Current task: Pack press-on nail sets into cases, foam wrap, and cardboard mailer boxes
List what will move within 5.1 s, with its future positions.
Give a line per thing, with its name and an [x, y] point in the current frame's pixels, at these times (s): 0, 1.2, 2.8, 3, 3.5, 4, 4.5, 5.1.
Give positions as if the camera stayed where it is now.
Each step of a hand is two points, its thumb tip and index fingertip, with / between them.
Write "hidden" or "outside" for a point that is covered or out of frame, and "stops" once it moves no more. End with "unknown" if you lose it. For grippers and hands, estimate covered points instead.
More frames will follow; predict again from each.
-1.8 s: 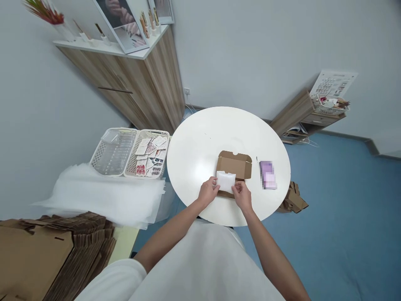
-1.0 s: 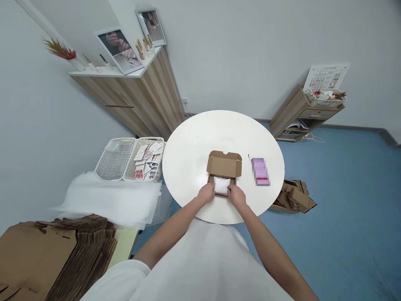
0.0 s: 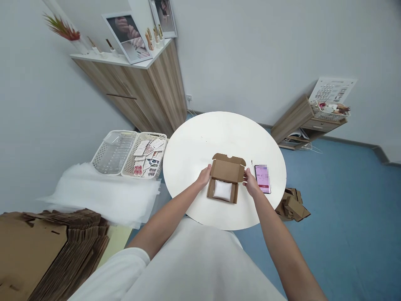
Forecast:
brown cardboard mailer box: [225, 180] [221, 185] [223, 183] [223, 183] [223, 183] [223, 185] [223, 187] [227, 193]
left hand: [210, 165]/[215, 169] [209, 182]/[209, 179] [209, 181]/[211, 173] [209, 180]/[211, 172] [211, 181]/[212, 174] [210, 182]/[210, 175] [210, 185]/[211, 178] [217, 202]/[216, 194]
right hand: [248, 169]/[239, 171] [236, 185]/[232, 183] [239, 182]/[237, 180] [238, 180]/[235, 184] [238, 182]/[236, 181] [238, 187]/[237, 181] [238, 191]/[237, 183] [240, 202]/[239, 200]

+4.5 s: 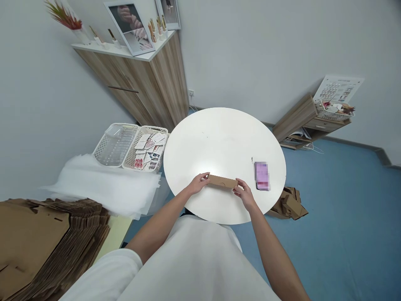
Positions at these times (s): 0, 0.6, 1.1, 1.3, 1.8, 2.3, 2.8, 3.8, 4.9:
brown cardboard mailer box: [222, 182] [226, 189] [227, 187] [228, 189] [260, 196] [327, 209] [313, 200] hidden hidden
left hand: [209, 180]/[210, 174] [215, 197]/[215, 190] [217, 195]/[215, 181] [219, 194]/[216, 182] [258, 195]/[251, 185] [336, 210]/[322, 195] [299, 222]/[292, 213] [185, 202]/[183, 195] [142, 162]/[141, 159]
right hand: [237, 187]/[236, 179] [239, 198]/[237, 196] [236, 200]/[241, 191] [237, 200]/[241, 193] [277, 207]/[278, 201] [347, 226]/[347, 224] [309, 229]/[305, 225] [200, 195]/[199, 193] [151, 162]/[151, 161]

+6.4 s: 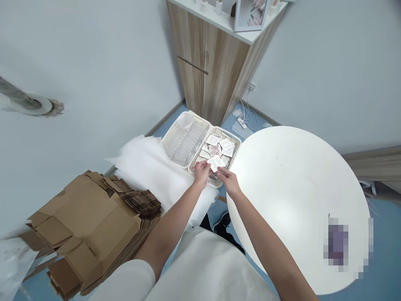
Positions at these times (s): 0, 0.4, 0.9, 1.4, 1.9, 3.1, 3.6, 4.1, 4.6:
white card of dark press-on nails: [216, 163] [247, 197] [299, 252] [313, 263] [316, 267] [266, 220] [243, 193] [242, 190] [243, 186]
left hand: [211, 163]/[209, 161] [239, 190]/[237, 186] [288, 237]/[282, 232] [297, 252]/[293, 251] [299, 269]/[297, 240] [256, 224]/[256, 206] [237, 200]/[236, 185] [236, 200]/[234, 183] [234, 196]/[234, 181]
right hand: [219, 174]/[218, 168] [255, 202]/[255, 192] [300, 253]/[293, 245] [315, 260]/[304, 252] [316, 265]/[308, 247] [265, 227]/[267, 210] [244, 200]/[248, 187] [242, 198]/[246, 185] [242, 196]/[246, 187]

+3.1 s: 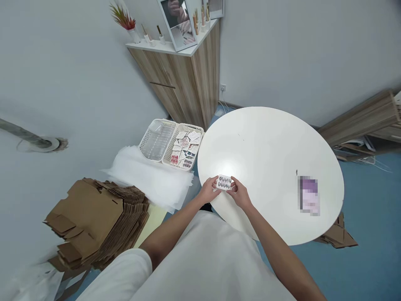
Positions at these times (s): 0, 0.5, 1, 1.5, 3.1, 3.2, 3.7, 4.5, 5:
white card of dark press-on nails: [224, 182] [210, 171] [210, 169] [209, 165] [210, 162] stops
left hand: [221, 190]/[220, 176] [208, 177]/[207, 166] [207, 178]/[205, 165] [205, 175]/[205, 164] [195, 213]/[192, 207] [191, 211]/[189, 205] [154, 198]/[155, 191] [147, 134]/[149, 135] [144, 128]/[150, 127]
right hand: [228, 190]/[231, 177] [214, 176]/[217, 165] [213, 175]/[216, 165] [211, 173]/[216, 166] [206, 188]/[206, 186] [200, 189]/[200, 187] [156, 190]/[159, 186] [162, 134]/[160, 128] [161, 133]/[159, 126]

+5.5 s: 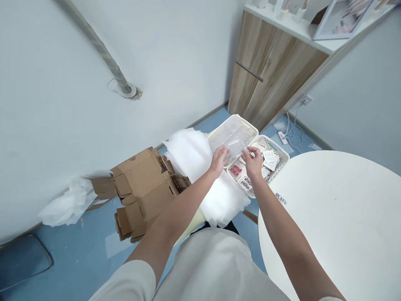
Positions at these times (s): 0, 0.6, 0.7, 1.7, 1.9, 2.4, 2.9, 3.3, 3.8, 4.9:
clear hinged plastic case: [235, 151] [266, 238] [276, 253] outside outside outside outside outside outside [324, 277]
left hand: [225, 148]/[225, 146] [262, 236]/[260, 227] [273, 250]/[269, 240] outside outside outside outside outside/[339, 300] outside/[328, 297] [313, 290]/[313, 285]
right hand: [245, 155]/[248, 152] [283, 249]/[285, 239] [299, 268]/[297, 256] outside outside outside outside outside outside outside/[329, 288]

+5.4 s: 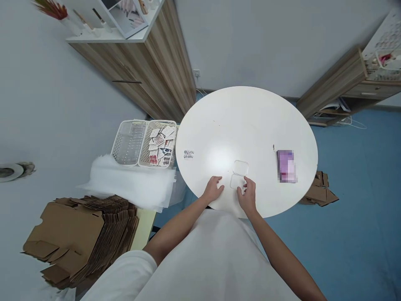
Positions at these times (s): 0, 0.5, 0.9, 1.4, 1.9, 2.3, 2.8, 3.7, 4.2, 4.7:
white card of dark press-on nails: [189, 155] [188, 155] [190, 156] [190, 157] [198, 164] [232, 179] [238, 181] [235, 182] [239, 186] [240, 186]
clear hinged plastic case: [239, 176] [239, 176] [239, 176] [239, 176] [239, 176] [239, 176] [239, 176] [236, 177] [239, 180] [240, 185]
left hand: [222, 187]/[222, 178] [185, 162]/[184, 150] [185, 162]/[187, 153] [184, 162]/[186, 152] [194, 170]/[195, 158] [226, 187]/[228, 174] [233, 189]/[235, 177] [230, 183]/[229, 177] [232, 186]/[231, 180] [231, 186]/[231, 180]
right hand: [239, 188]/[243, 177] [196, 165]/[197, 154] [193, 161]/[194, 151] [193, 162]/[195, 152] [203, 170]/[204, 156] [235, 188]/[237, 173] [241, 191]/[242, 176] [242, 187]/[244, 177] [251, 178]/[248, 174] [254, 182]/[249, 178]

